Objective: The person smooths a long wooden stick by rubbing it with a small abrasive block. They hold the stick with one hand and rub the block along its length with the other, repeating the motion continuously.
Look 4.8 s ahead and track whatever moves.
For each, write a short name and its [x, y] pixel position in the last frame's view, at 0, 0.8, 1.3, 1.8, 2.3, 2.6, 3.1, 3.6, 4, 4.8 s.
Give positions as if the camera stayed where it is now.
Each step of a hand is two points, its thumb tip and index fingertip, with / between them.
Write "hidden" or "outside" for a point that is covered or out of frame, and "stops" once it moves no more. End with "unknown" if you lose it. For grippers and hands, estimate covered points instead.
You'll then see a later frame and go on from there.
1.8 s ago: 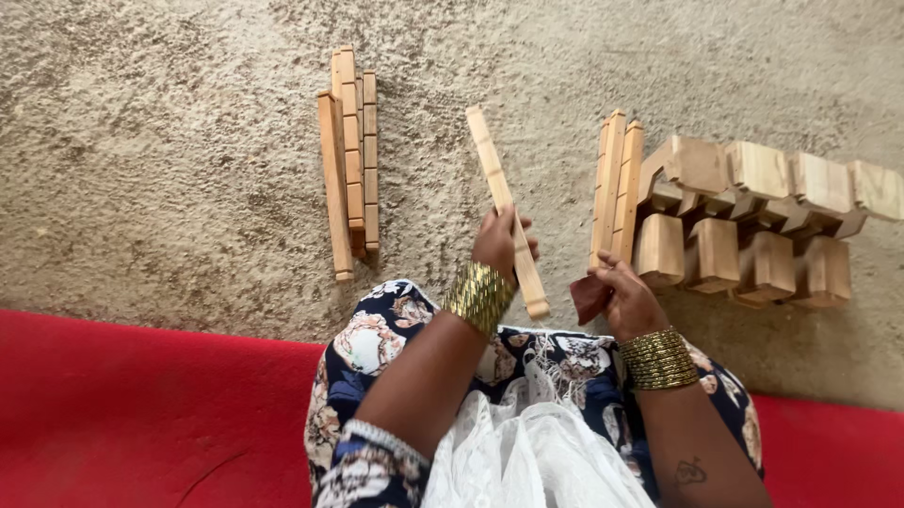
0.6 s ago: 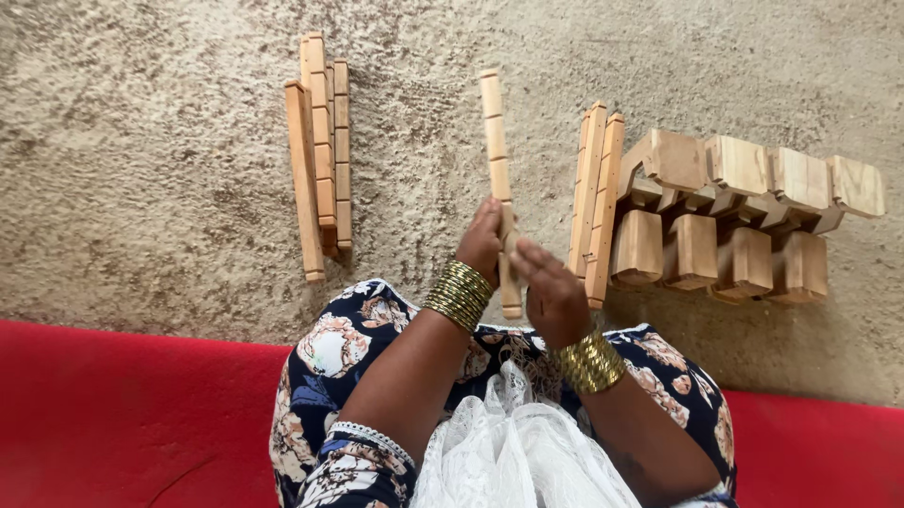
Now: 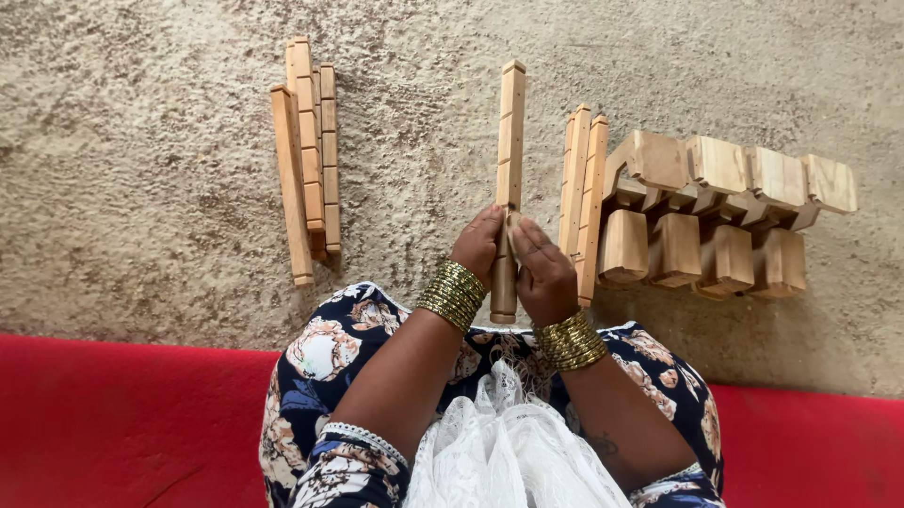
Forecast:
long grooved wooden stick: [507, 193] [498, 186] [509, 190] [464, 168] [485, 179] [469, 174] [485, 186] [507, 201] [464, 181] [472, 181]
small brown sandpaper piece: [513, 226] [504, 214] [524, 213] [494, 254] [504, 229] [500, 247] [507, 236] [523, 212] [493, 254] [498, 249]
left hand: [494, 209]/[512, 208] [486, 206]/[505, 204] [498, 214]/[515, 214] [452, 189]/[465, 181] [467, 202]/[489, 204] [452, 197]/[478, 203] [470, 206]/[488, 209] [493, 218]/[509, 214] [453, 190]/[484, 193] [466, 202]/[484, 194]
right hand: [526, 252]/[515, 229] [513, 242]/[503, 223] [530, 238]/[513, 218] [508, 284]/[486, 261] [504, 257]/[488, 236] [500, 275]/[485, 261] [515, 260]/[494, 246] [529, 246]/[513, 223] [497, 285]/[479, 275] [497, 273]/[481, 266]

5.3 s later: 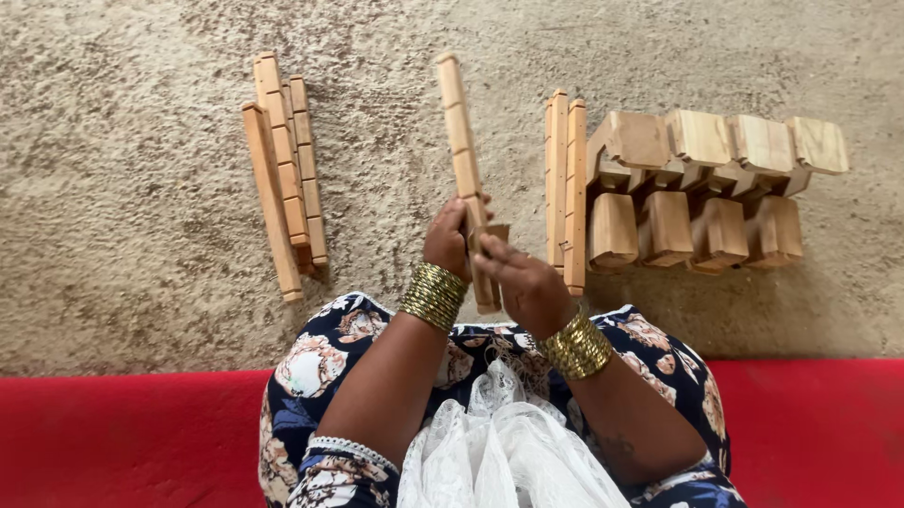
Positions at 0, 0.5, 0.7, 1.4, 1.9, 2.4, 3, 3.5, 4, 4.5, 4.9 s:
long grooved wooden stick: [468, 183] [492, 191] [489, 191] [506, 201] [442, 175] [477, 180] [462, 164] [437, 161] [484, 175] [476, 174] [444, 168]
small brown sandpaper piece: [494, 234] [511, 215] [508, 216] [524, 210] [478, 255] [490, 207] [479, 195] [469, 238] [494, 205] [490, 208] [473, 238]
left hand: [457, 201]/[482, 193] [488, 208]/[500, 209] [475, 209]/[495, 210] [492, 219]/[506, 204] [435, 193]/[447, 177] [462, 202]/[469, 184] [461, 194]/[480, 185] [438, 192]/[456, 186] [471, 203]/[496, 202] [466, 202]/[492, 205] [434, 197]/[464, 203]
right hand: [492, 257]/[474, 253] [519, 240]/[497, 229] [510, 244]/[492, 231] [528, 241]/[510, 223] [483, 284]/[464, 283] [499, 239]/[484, 207] [492, 218]/[475, 208] [480, 265]/[464, 257] [504, 226]/[486, 219] [499, 230]/[483, 224] [480, 256]/[465, 255]

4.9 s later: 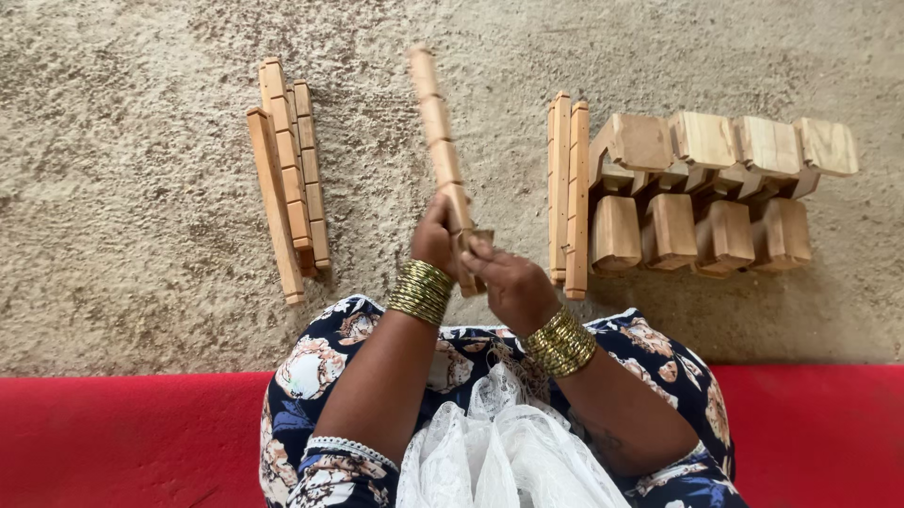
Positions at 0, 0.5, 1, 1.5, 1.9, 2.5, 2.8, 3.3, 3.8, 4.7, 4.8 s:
long grooved wooden stick: [448, 171] [457, 169] [486, 175] [434, 163] [463, 169] [460, 167] [496, 183] [471, 170] [458, 164] [451, 165] [475, 171]
small brown sandpaper piece: [476, 241] [488, 228] [504, 205] [485, 247] [494, 236] [492, 236] [513, 196] [495, 230] [488, 237] [492, 236] [503, 219]
left hand: [437, 200]/[468, 206] [449, 200]/[460, 181] [478, 207]/[497, 195] [441, 188]/[436, 168] [457, 195]/[460, 177] [457, 183]/[463, 166] [491, 200]/[493, 182] [466, 196]/[476, 187] [451, 192]/[463, 187] [441, 195]/[462, 190] [463, 199]/[484, 199]
right hand: [483, 259]/[468, 258] [491, 243]/[474, 235] [502, 231]/[492, 222] [493, 265]/[472, 265] [505, 254]/[482, 243] [497, 260]/[481, 252] [517, 225]/[501, 209] [503, 248]/[486, 244] [497, 259]/[479, 253] [504, 261]/[484, 250] [515, 240]/[492, 231]

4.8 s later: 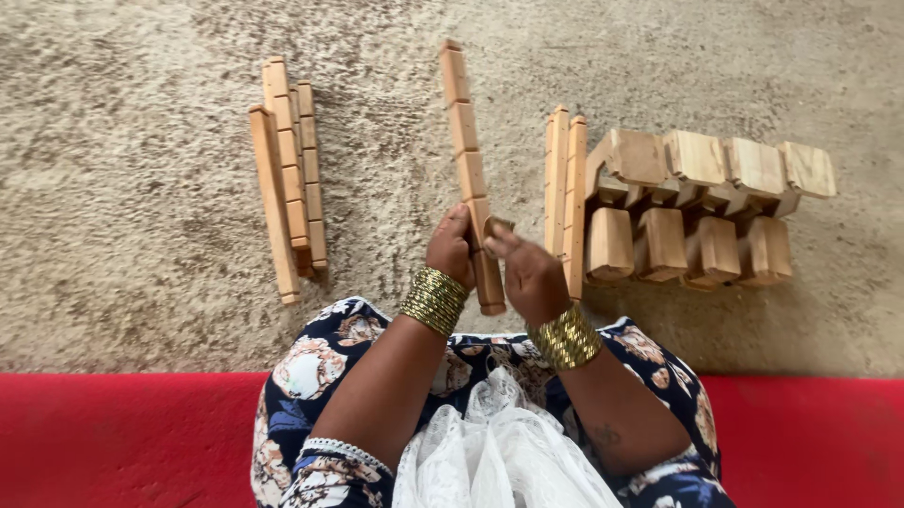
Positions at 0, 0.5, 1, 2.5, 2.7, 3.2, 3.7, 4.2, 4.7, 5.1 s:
long grooved wooden stick: [472, 179] [428, 172] [459, 177] [490, 186] [479, 181] [487, 190] [442, 169] [456, 181] [492, 184] [452, 164]
small brown sandpaper piece: [499, 227] [482, 253] [494, 238] [507, 211] [500, 220] [502, 219] [483, 247] [486, 241] [508, 212] [486, 228]
left hand: [459, 206]/[480, 207] [419, 189]/[437, 185] [452, 203]/[465, 201] [480, 217]/[488, 202] [471, 210]/[478, 193] [476, 220]/[478, 203] [439, 201]/[442, 183] [449, 207]/[458, 192] [486, 216]/[489, 195] [454, 198]/[455, 178]
right hand: [510, 248]/[488, 239] [498, 277]/[476, 264] [504, 251]/[483, 251] [505, 234]/[494, 219] [492, 249]/[484, 235] [506, 236]/[493, 221] [487, 264]/[472, 258] [493, 261]/[474, 257] [513, 234]/[498, 221] [487, 257]/[477, 243]

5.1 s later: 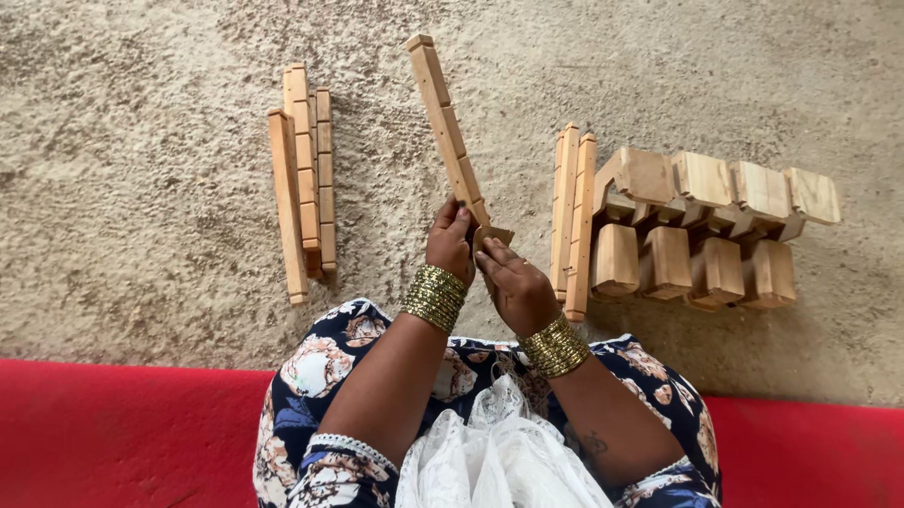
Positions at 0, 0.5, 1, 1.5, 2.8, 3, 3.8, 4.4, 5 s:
long grooved wooden stick: [462, 175] [467, 184] [469, 185] [445, 169] [459, 184] [486, 193] [486, 195] [453, 182] [456, 182]
small brown sandpaper piece: [493, 238] [497, 232] [490, 240] [489, 239] [481, 246] [496, 227] [493, 249] [482, 254] [481, 255]
left hand: [462, 208]/[464, 188] [467, 217]/[473, 204] [466, 222]/[473, 207] [442, 207]/[451, 193] [451, 210]/[474, 205] [474, 221]/[487, 210] [473, 222]/[486, 213] [449, 209]/[465, 200] [454, 208]/[470, 203]
right hand: [492, 268]/[483, 254] [486, 252]/[484, 240] [493, 254]/[491, 244] [484, 276]/[471, 256] [486, 266]/[480, 258] [505, 251]/[496, 233] [505, 253]/[497, 235] [492, 271]/[481, 252] [491, 275]/[478, 261]

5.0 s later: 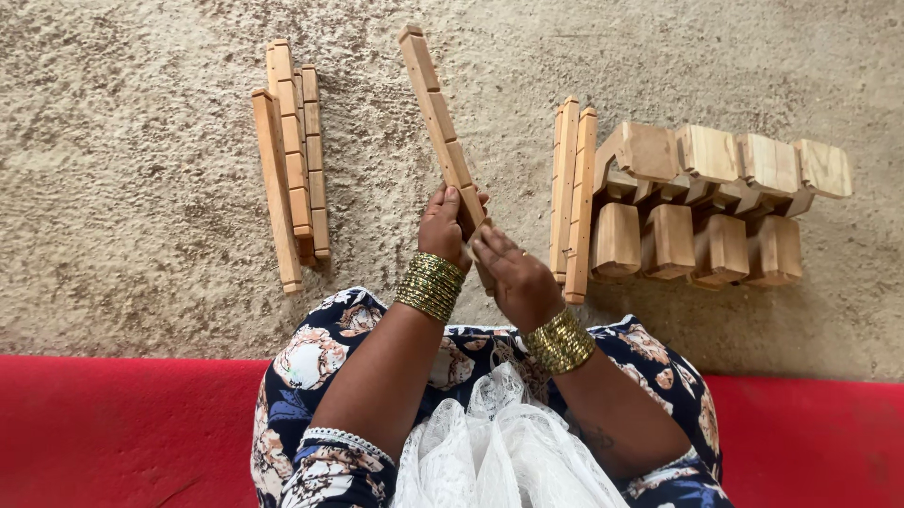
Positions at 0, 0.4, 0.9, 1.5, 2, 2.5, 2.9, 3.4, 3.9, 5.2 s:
long grooved wooden stick: [452, 162] [479, 175] [424, 153] [447, 159] [458, 169] [463, 171] [494, 178] [478, 173] [465, 165] [456, 148]
small brown sandpaper piece: [479, 237] [492, 216] [467, 239] [479, 228] [500, 233] [489, 242] [510, 194] [502, 237] [494, 249] [491, 234]
left hand: [450, 189]/[467, 183] [469, 203]/[480, 191] [425, 182]/[440, 177] [448, 186]/[454, 181] [465, 187]/[470, 186] [471, 177]/[458, 172] [484, 192]/[498, 177] [471, 189]/[477, 173] [460, 183]/[466, 171] [457, 186]/[459, 174]
right hand: [489, 257]/[476, 243] [495, 245]/[486, 229] [475, 262]/[460, 249] [489, 273]/[479, 265] [499, 250]/[494, 232] [500, 259]/[499, 249] [507, 221]/[504, 203] [510, 263]/[498, 252] [503, 269]/[488, 256] [491, 250]/[481, 240]

